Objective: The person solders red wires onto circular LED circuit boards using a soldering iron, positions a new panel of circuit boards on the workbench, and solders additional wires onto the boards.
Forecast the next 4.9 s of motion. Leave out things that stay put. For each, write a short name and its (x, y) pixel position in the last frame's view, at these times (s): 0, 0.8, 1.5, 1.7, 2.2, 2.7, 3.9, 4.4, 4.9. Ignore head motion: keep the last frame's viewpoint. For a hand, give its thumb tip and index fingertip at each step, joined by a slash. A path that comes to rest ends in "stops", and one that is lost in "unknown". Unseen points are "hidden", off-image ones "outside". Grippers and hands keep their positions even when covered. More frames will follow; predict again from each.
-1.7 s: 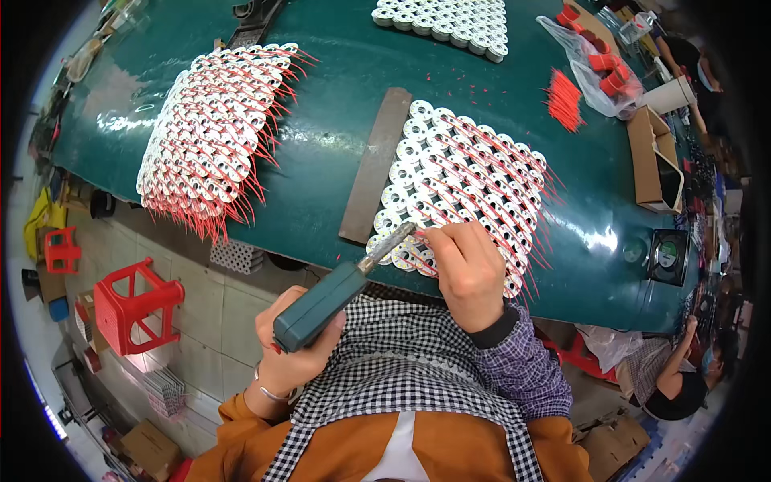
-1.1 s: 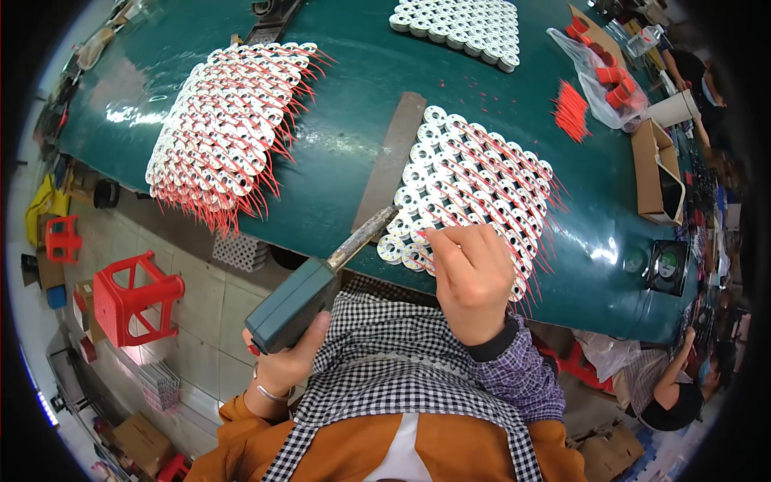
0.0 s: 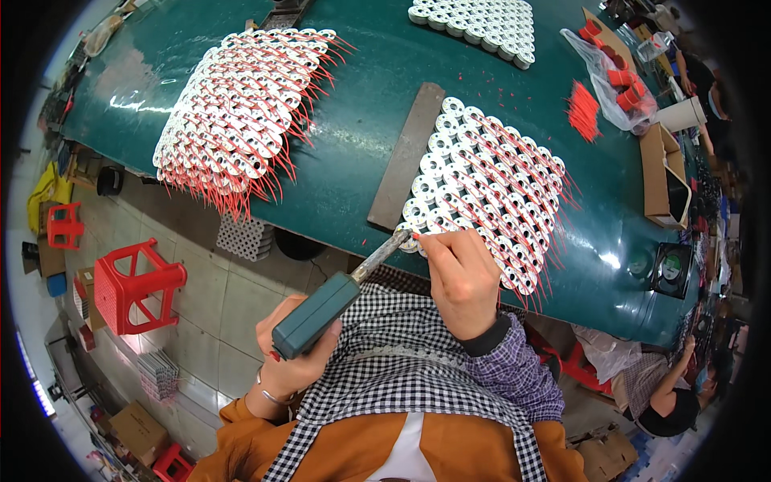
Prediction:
soldering iron with dark green handle: (335, 296) (316, 304) (327, 301) (323, 305) (324, 304) (320, 305) (316, 303) (327, 287) (338, 284)
small bunch of red wires: (417, 237) (408, 241) (405, 242) (404, 242) (405, 241) (405, 241) (410, 238) (414, 220) (413, 217)
left hand: (335, 324)/(328, 309) (324, 335)/(314, 316) (326, 330)/(317, 319) (326, 328)/(317, 318) (326, 329)/(319, 317) (326, 329)/(319, 319) (326, 330)/(319, 315) (330, 320)/(321, 301) (343, 313)/(333, 304)
right hand: (429, 251)/(429, 240) (424, 257)/(418, 241) (421, 255)/(417, 242) (423, 257)/(417, 241) (423, 256)/(417, 242) (423, 254)/(417, 243) (427, 254)/(421, 237) (427, 236)/(425, 222) (424, 232)/(422, 221)

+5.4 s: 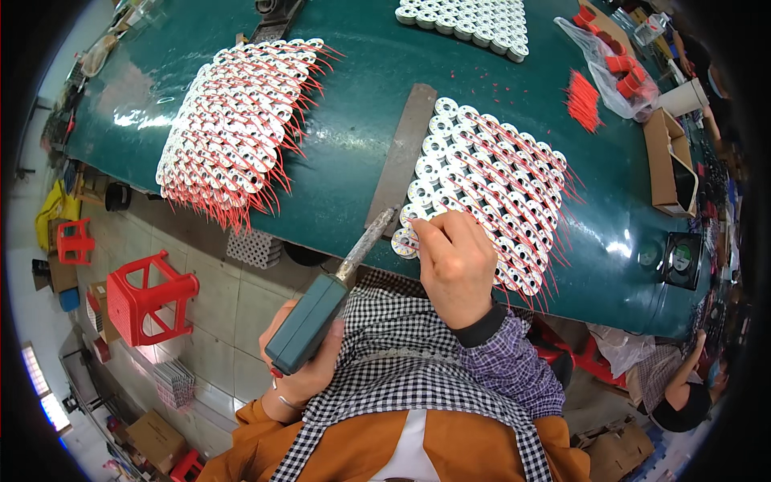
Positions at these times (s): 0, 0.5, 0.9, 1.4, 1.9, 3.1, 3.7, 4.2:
soldering iron with dark green handle: (324, 299) (339, 288) (346, 284) (320, 289) (342, 286) (337, 287) (323, 291) (287, 257)
left hand: (334, 329)/(325, 315) (345, 320)/(337, 305) (351, 313)/(341, 305) (333, 323)/(323, 307) (349, 316)/(340, 304) (348, 318)/(338, 304) (339, 322)/(326, 299) (298, 283)/(283, 272)
right hand: (424, 237)/(422, 226) (434, 234)/(433, 222) (433, 230)/(431, 219) (433, 233)/(432, 223) (433, 233)/(431, 221) (432, 230)/(432, 221) (439, 236)/(441, 229) (594, 134)/(595, 132)

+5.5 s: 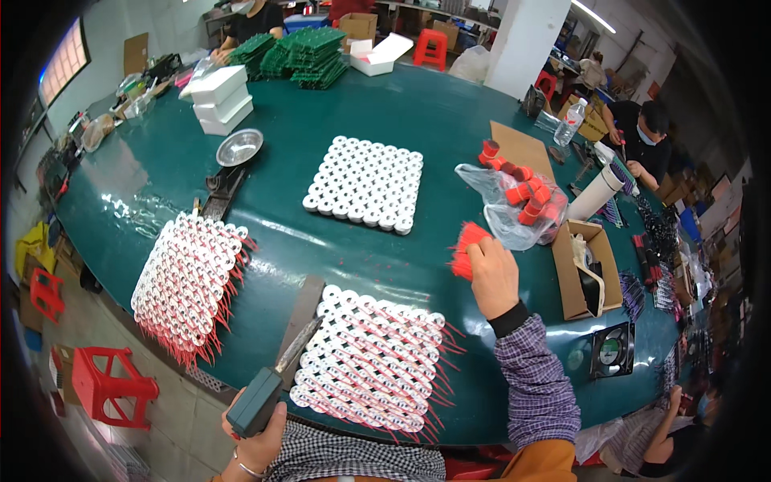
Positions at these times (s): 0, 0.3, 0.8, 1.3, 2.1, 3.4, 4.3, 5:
soldering iron with dark green handle: (267, 383) (254, 374) (269, 333) (286, 322) (295, 320) (284, 321) (294, 320) (294, 319)
small bunch of red wires: (467, 249) (430, 263) (357, 287) (347, 296) (347, 296) (347, 296) hidden (346, 295)
left hand: (282, 404)/(266, 390) (267, 399)/(258, 383) (276, 370)/(261, 348) (289, 353)/(273, 334) (293, 347)/(285, 338) (285, 346)/(274, 342) (293, 348)/(285, 341) (291, 345)/(284, 338)
right hand: (477, 261)/(477, 258) (441, 278)/(442, 279) (373, 295)/(363, 289) (364, 304)/(355, 295) stops

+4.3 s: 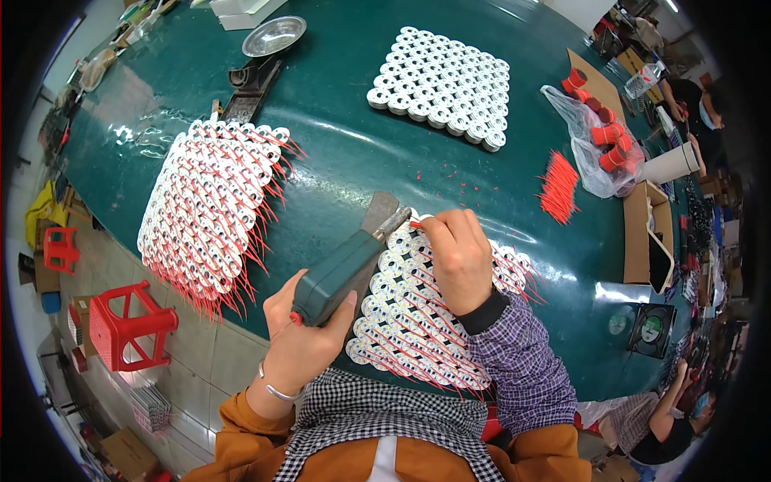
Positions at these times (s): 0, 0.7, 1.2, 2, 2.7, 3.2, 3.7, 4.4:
soldering iron with dark green handle: (352, 259) (353, 259) (343, 261) (344, 261) (350, 260) (352, 259) (352, 259) (329, 263)
left hand: (350, 297)/(340, 287) (349, 294)/(339, 284) (344, 298)/(335, 288) (345, 298)/(334, 288) (348, 298)/(339, 286) (348, 294)/(341, 280) (349, 297)/(342, 281) (341, 308)/(321, 291)

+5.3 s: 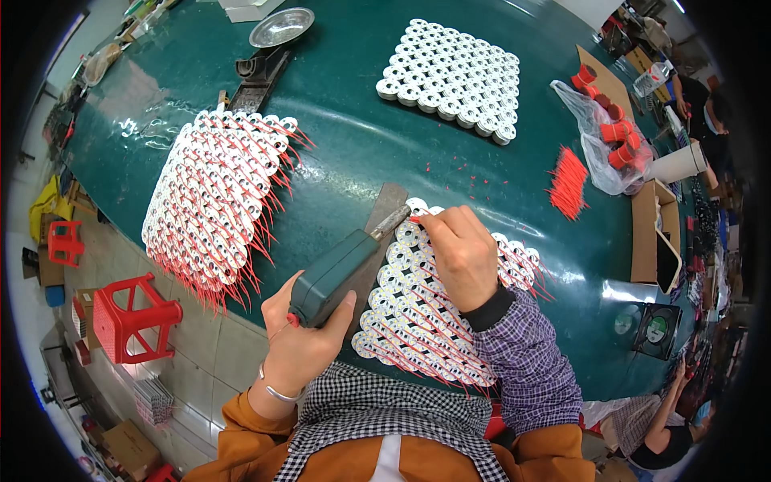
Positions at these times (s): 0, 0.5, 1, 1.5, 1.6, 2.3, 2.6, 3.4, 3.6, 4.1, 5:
soldering iron with dark green handle: (349, 259) (337, 257) (328, 265) (347, 276) (347, 277) (346, 278) (337, 279) (342, 283) (330, 287) (334, 285) (325, 291)
small bunch of red wires: (416, 219) (415, 218) (436, 224) (415, 237) (415, 238) (414, 237) (416, 237) (408, 240) stops
left hand: (348, 296)/(339, 283) (343, 296)/(329, 286) (337, 308)/(318, 290) (346, 314)/(330, 303) (347, 312)/(333, 303) (343, 315)/(330, 308) (339, 316)/(326, 308) (338, 318)/(324, 315) (333, 322)/(321, 315) (335, 324)/(321, 314) (333, 332)/(306, 316)
right hand: (433, 235)/(428, 220) (433, 234)/(427, 221) (457, 239)/(454, 229) (436, 253)/(430, 240) (436, 253)/(429, 240) (435, 251)/(428, 241) (436, 251)/(429, 240) (426, 252)/(421, 242) stops

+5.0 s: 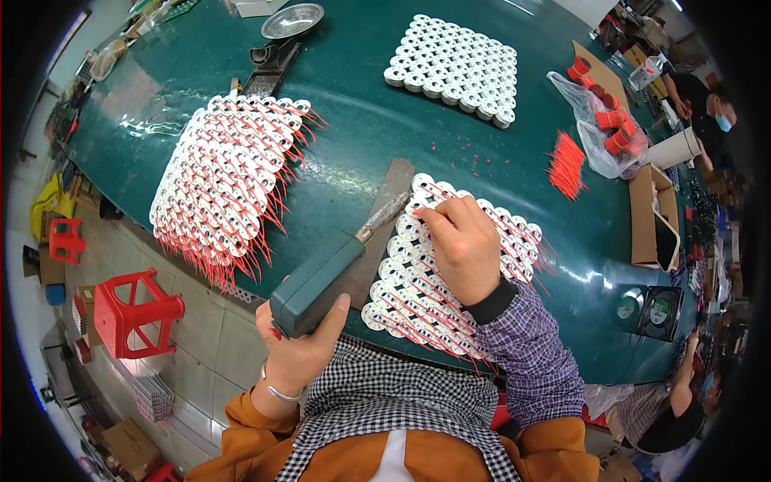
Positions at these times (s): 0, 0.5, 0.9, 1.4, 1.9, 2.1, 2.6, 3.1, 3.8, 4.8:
soldering iron with dark green handle: (335, 261) (342, 269) (350, 271) (337, 275) (334, 277) (336, 276) (341, 276) (322, 288) (341, 295) (331, 301)
small bunch of red wires: (417, 213) (418, 229) (418, 230) (420, 229) (410, 233) (406, 234) (408, 233) (419, 242) (411, 250) (404, 251)
left hand: (342, 304)/(316, 287) (347, 306)/(327, 291) (352, 306)/(336, 294) (346, 312)/(330, 299) (338, 312)/(322, 298) (337, 310)/(322, 299) (339, 310)/(325, 303) (330, 325)/(314, 309) (340, 329)/(328, 321) (332, 334)/(320, 324)
right hand: (432, 228)/(428, 216) (432, 242)/(430, 235) (434, 244)/(429, 235) (436, 245)/(428, 233) (429, 249)/(422, 236) (427, 248)/(420, 236) (425, 246)/(419, 236) (431, 257)/(425, 246) (429, 268)/(424, 257) (420, 267)/(413, 256)

